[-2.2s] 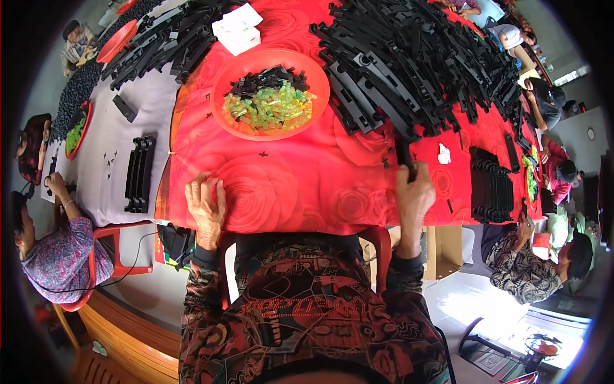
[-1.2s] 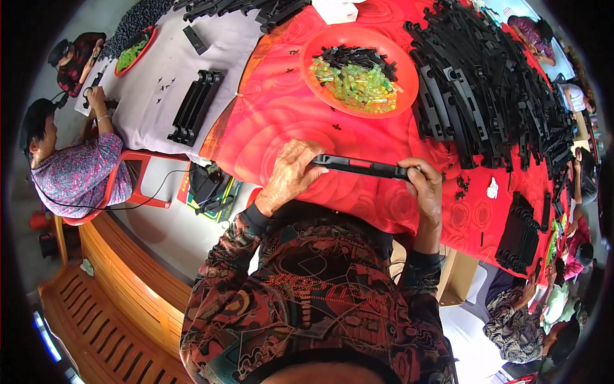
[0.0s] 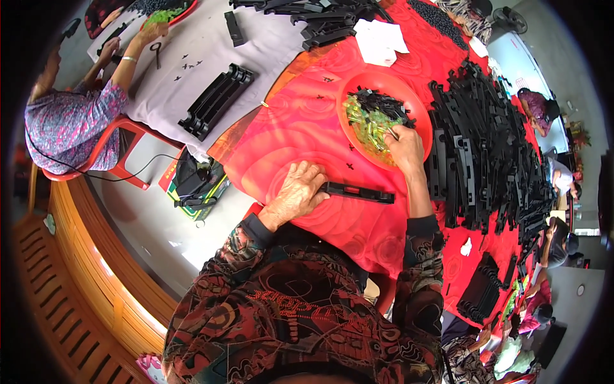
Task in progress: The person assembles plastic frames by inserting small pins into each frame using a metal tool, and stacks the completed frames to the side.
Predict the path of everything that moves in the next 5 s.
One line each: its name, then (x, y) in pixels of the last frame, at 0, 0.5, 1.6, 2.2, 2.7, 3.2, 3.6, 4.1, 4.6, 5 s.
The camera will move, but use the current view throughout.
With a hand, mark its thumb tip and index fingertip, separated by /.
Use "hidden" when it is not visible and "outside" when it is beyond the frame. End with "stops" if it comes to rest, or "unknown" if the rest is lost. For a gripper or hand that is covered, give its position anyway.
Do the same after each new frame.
thin metal tool: (393, 134) (378, 126) (368, 195) (365, 193) (367, 195) (355, 200) (351, 204) (354, 204) (353, 201) (399, 207)
small green vial: hidden (375, 129) (352, 189) (349, 186) (348, 186) (347, 187) hidden hidden hidden (346, 185)
left hand: (326, 197)/(325, 179) (327, 194)/(327, 178) (337, 204)/(341, 187) (339, 196)/(339, 183) (337, 194)/(338, 183) (332, 194)/(338, 181) (332, 196)/(339, 182) (332, 198)/(337, 185) (331, 194)/(337, 182) (313, 165)/(305, 164)
right hand: (384, 134)/(388, 133) (376, 131)/(382, 127) (362, 194)/(366, 190) (356, 188)/(361, 188) (355, 186)/(359, 187) (350, 194)/(356, 184) (347, 197)/(353, 183) (351, 201)/(352, 186) (352, 202)/(353, 184) (395, 203)/(393, 197)

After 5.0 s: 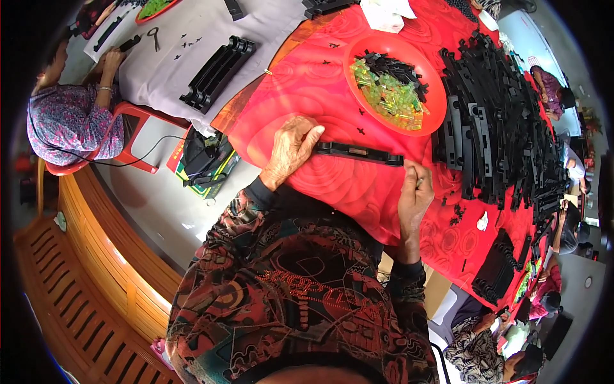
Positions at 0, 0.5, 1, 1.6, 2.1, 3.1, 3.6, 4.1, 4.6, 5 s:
thin metal tool: (414, 175) (388, 159) (370, 150) (376, 151) (378, 154) (430, 177) (418, 181) (417, 183) (443, 105) (423, 85)
left hand: (322, 131)/(315, 130) (333, 163)/(329, 142) (335, 163)/(329, 142) (335, 161)/(329, 143) (334, 162)/(330, 145) (329, 160)/(332, 143) (330, 164)/(334, 135) (333, 166)/(332, 133) (331, 165)/(331, 137) (330, 166)/(330, 141)
right hand: (411, 171)/(408, 164) (381, 157)/(380, 153) (362, 151)/(366, 146) (365, 150)/(370, 147) (367, 151)/(372, 149) (431, 168)/(423, 169) (410, 181)/(406, 188) (412, 179)/(410, 182) (436, 103)/(439, 105) (418, 87)/(424, 84)

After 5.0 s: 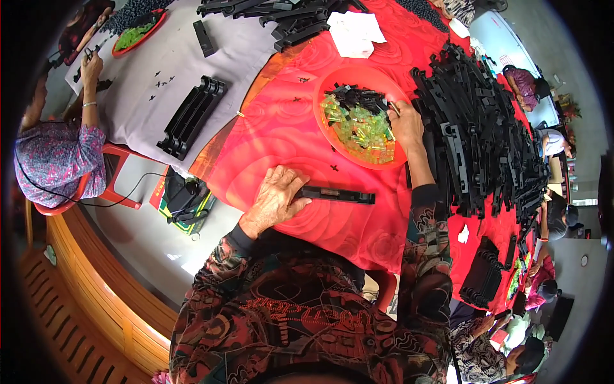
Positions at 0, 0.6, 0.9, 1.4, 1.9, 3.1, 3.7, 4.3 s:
thin metal tool: (394, 108) (420, 129) (372, 187) (354, 192) (353, 191) (342, 195) (345, 197) (347, 194)
small black plastic clip: hidden (399, 132) (361, 185) (332, 192) (330, 191) (328, 186) hidden hidden
left hand: (307, 202)/(305, 178) (307, 200)/(306, 179) (306, 200)/(305, 182) (308, 202)/(305, 186) (307, 202)/(305, 186) (318, 186)/(311, 174) (318, 192)/(310, 182) (321, 193)/(313, 184)
right hand: (389, 112)/(395, 107) (405, 132)/(406, 133) (357, 184)/(358, 185) (343, 191)/(352, 197) (339, 191)/(346, 197) stops

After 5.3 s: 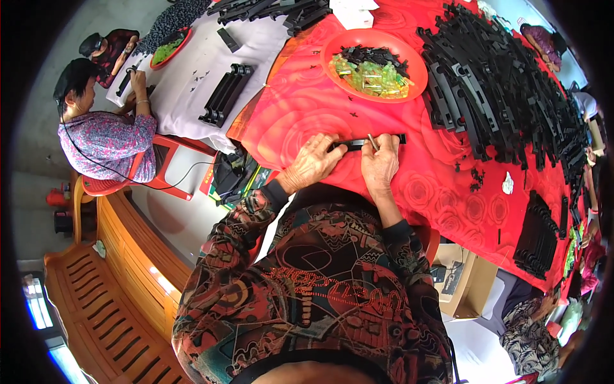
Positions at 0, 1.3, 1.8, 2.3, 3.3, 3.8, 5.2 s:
black plastic frame: (362, 143) (360, 138) (362, 138) (351, 155) (358, 157) (360, 157) (351, 159)
thin metal tool: (373, 143) (371, 131) (379, 130) (437, 153) (381, 150) (381, 148) (402, 162)
left hand: (336, 158)/(344, 147) (341, 154)/(356, 138) (345, 153)/(356, 138) (332, 170)/(340, 158) (333, 171)/(355, 158) (335, 170)/(356, 157) (332, 175)/(353, 157)
right hand: (367, 142)/(375, 142) (369, 134)/(379, 134) (376, 134)/(382, 135) (448, 143)/(430, 145) (373, 150)/(377, 147) (371, 148)/(377, 149) (395, 159)/(399, 157)

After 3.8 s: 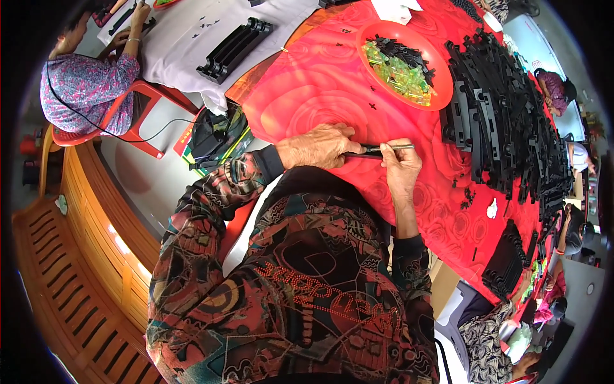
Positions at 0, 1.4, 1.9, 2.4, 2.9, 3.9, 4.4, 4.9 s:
black plastic frame: (369, 152) (359, 154) (364, 158) (359, 156) (304, 109) (242, 56) (248, 56) (248, 56)
thin metal tool: (391, 148) (410, 168) (388, 156) (387, 150) (417, 153) (375, 159) (446, 165) (457, 152)
left hand: (338, 159)/(363, 150) (336, 164)/(362, 150) (337, 169)/(358, 156) (338, 166)/(355, 154) (288, 132)/(288, 118) (242, 69)/(238, 64) (288, 83)/(291, 72) (331, 168)/(346, 145)
right hand: (381, 145)/(387, 148) (404, 163)/(408, 162) (378, 153)/(387, 153) (376, 145)/(385, 150) (419, 147)/(420, 151) (378, 153)/(380, 159) (442, 156)/(435, 158) (451, 144)/(458, 149)

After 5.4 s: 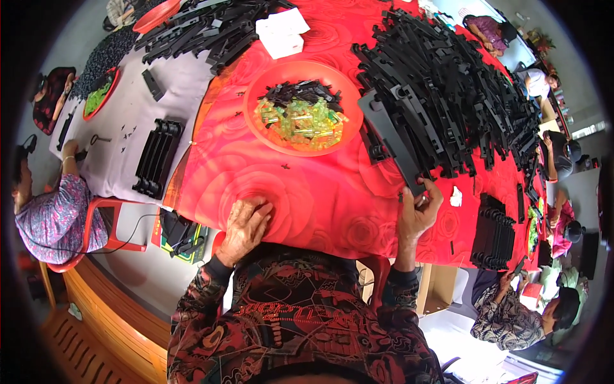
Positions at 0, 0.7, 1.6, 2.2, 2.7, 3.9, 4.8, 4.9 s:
black plastic frame: (393, 142) (306, 207) (298, 194) stops
thin metal tool: hidden hidden (365, 177) (335, 126) (331, 125) (327, 228) (317, 193) (317, 193)
small green vial: hidden hidden hidden hidden (330, 132) (307, 231) (297, 196) (297, 196)
left hand: (265, 218)/(270, 205) (275, 219)/(272, 187) (279, 207)/(269, 183) (280, 208)/(273, 191) (281, 207)/(273, 189) (301, 238)/(300, 231) (282, 215)/(280, 200) (283, 213)/(281, 199)
right hand: (405, 188)/(424, 181) (359, 195)/(356, 200) (359, 176)/(362, 174) (337, 133)/(339, 124) (334, 132)/(335, 121) (313, 232)/(317, 226) (308, 194)/(315, 191) (307, 194)/(315, 192)

